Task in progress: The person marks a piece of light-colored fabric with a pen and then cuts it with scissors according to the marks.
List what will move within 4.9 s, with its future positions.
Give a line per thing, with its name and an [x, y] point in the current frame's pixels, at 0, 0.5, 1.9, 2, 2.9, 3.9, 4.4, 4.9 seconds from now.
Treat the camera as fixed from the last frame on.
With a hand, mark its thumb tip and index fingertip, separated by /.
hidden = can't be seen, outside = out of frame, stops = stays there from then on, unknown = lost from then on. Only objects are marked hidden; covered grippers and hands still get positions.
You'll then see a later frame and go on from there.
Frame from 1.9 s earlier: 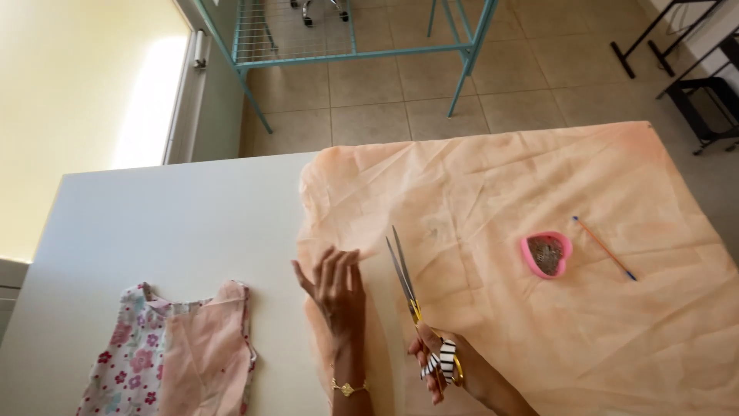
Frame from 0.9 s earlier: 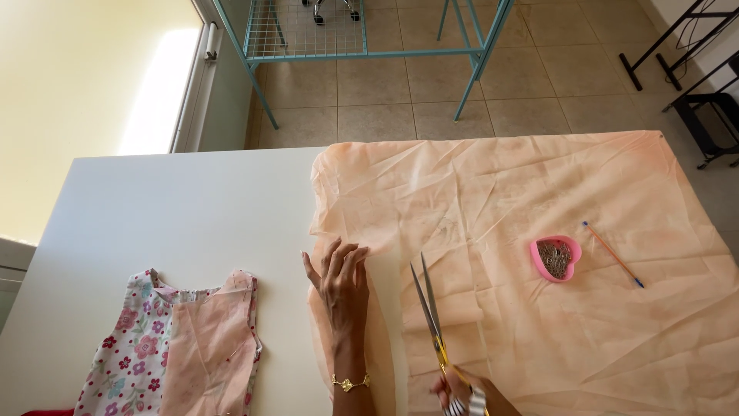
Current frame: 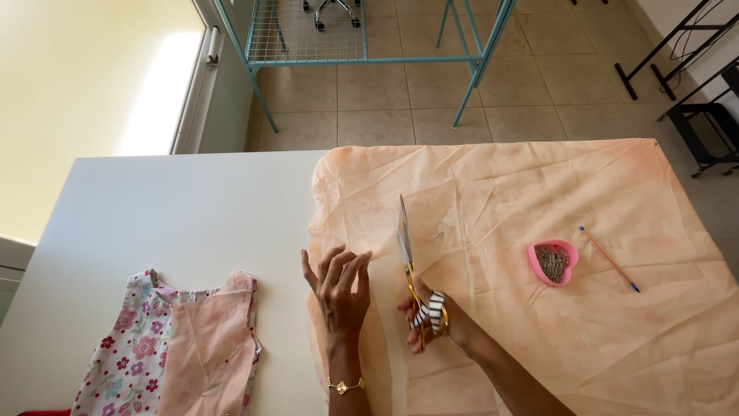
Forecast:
gold-handled scissors with striped wrap: [409, 269] [405, 239] [403, 218] [404, 219] [400, 193] [403, 188] [569, 354] outside
left hand: [365, 260]/[370, 256] [366, 264]/[377, 260] [366, 270]/[376, 272] [367, 271]/[375, 273] [360, 276]/[370, 281] [359, 272]/[370, 276] [358, 265]/[363, 259] outside
right hand: [415, 272]/[402, 310] [400, 243]/[395, 275] [397, 217]/[397, 247] [397, 219]/[398, 248] [394, 190]/[397, 224] [398, 183]/[401, 221] unknown

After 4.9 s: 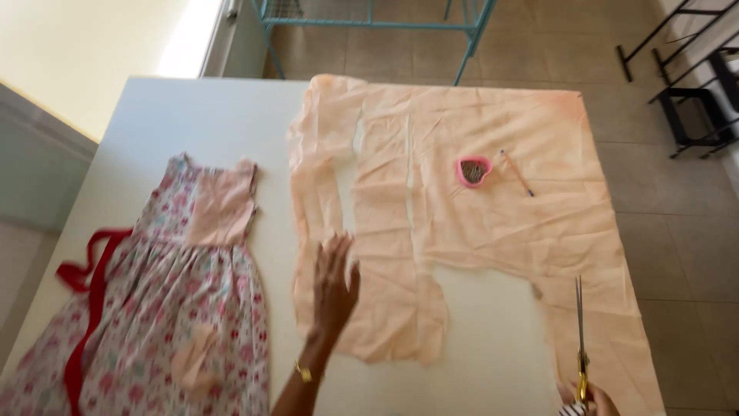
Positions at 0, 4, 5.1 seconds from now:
gold-handled scissors with striped wrap: [582, 361] [498, 129] [460, 102]
left hand: [356, 260]/[352, 237] [394, 287]/[372, 310] [408, 168]/[385, 165]
right hand: [570, 392]/[573, 382] [508, 134]/[510, 147] [472, 94]/[466, 122]

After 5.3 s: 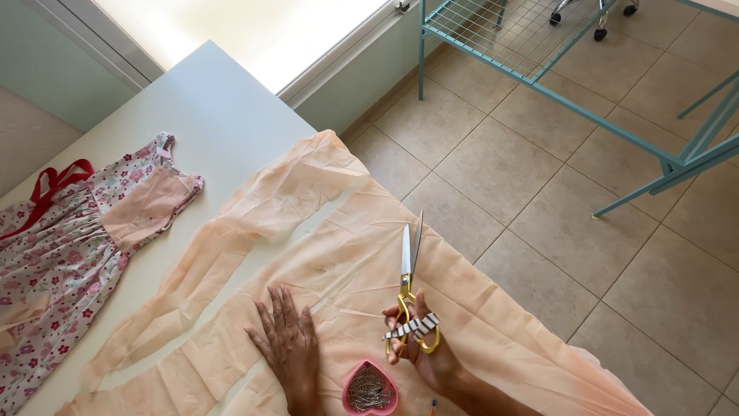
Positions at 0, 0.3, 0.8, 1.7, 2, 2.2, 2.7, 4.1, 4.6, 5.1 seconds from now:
gold-handled scissors with striped wrap: [405, 289] [387, 281] [368, 270] [417, 294] [424, 291] [440, 265] [459, 251] hidden hidden [412, 330]
left hand: [307, 311]/[282, 288] [307, 311]/[282, 287] [307, 311]/[281, 288] [307, 310]/[282, 287] [308, 309]/[283, 287] [307, 308]/[283, 287] [307, 306]/[284, 288] [303, 305]/[280, 288] [291, 312]/[264, 296] outside
right hand: [424, 295]/[386, 314] [390, 292]/[363, 303] [358, 270]/[343, 293] [434, 294]/[418, 328] [441, 292]/[431, 328] [457, 269]/[452, 302] [478, 252]/[482, 286] unknown

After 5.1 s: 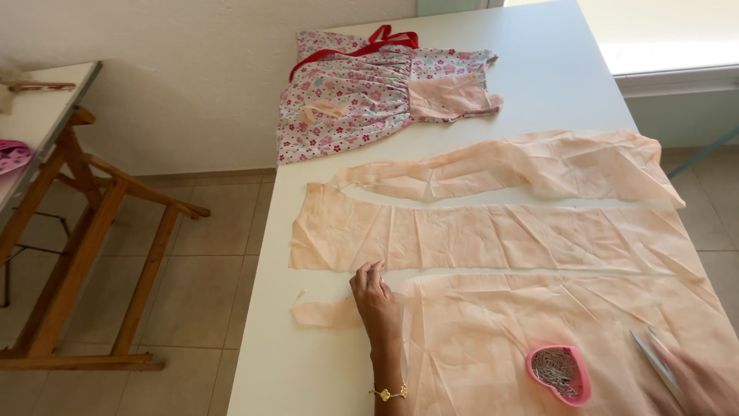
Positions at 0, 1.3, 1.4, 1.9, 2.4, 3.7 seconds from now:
gold-handled scissors with striped wrap: [664, 372] [631, 349] stops
large peach fabric: [508, 306] [514, 315] [515, 312] [517, 309] [529, 310] [522, 303]
left hand: [378, 284]/[383, 261] [376, 274]/[383, 260] [376, 274]/[383, 260] [399, 249]/[400, 215] [395, 240]/[396, 229] [429, 236]/[427, 224]
right hand: [615, 366]/[626, 316] [396, 238]/[392, 240] [396, 239]/[392, 240] [399, 239]/[399, 226] [436, 260]/[436, 219] [430, 226]/[416, 208]

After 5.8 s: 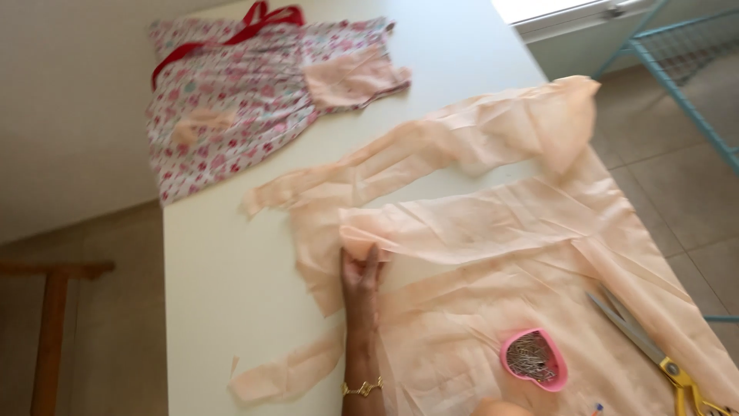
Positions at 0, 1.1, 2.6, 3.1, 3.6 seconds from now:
gold-handled scissors with striped wrap: [666, 364] [704, 389] outside outside outside
large peach fabric: [485, 295] [502, 314] stops
left hand: [376, 249]/[362, 236] [459, 352]/[458, 317] outside unknown
right hand: outside outside/[678, 379] outside outside outside

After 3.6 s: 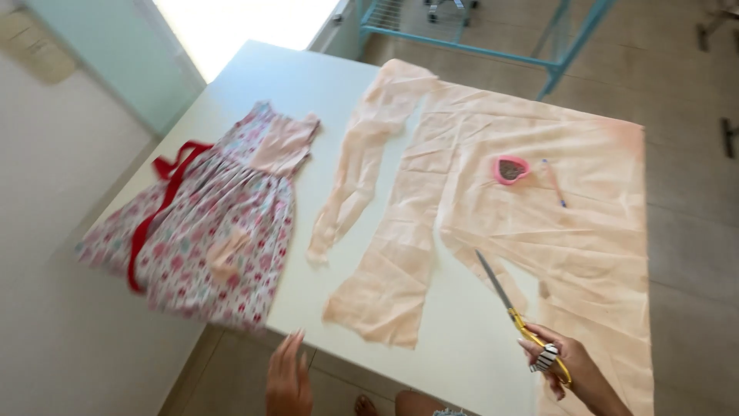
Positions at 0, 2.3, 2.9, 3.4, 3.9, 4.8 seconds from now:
gold-handled scissors with striped wrap: [516, 318] hidden [467, 163] [447, 127] [452, 122] [453, 108]
left hand: [302, 357]/[302, 336] [404, 124]/[407, 113] [406, 119]/[403, 101] [403, 117]/[390, 99] stops

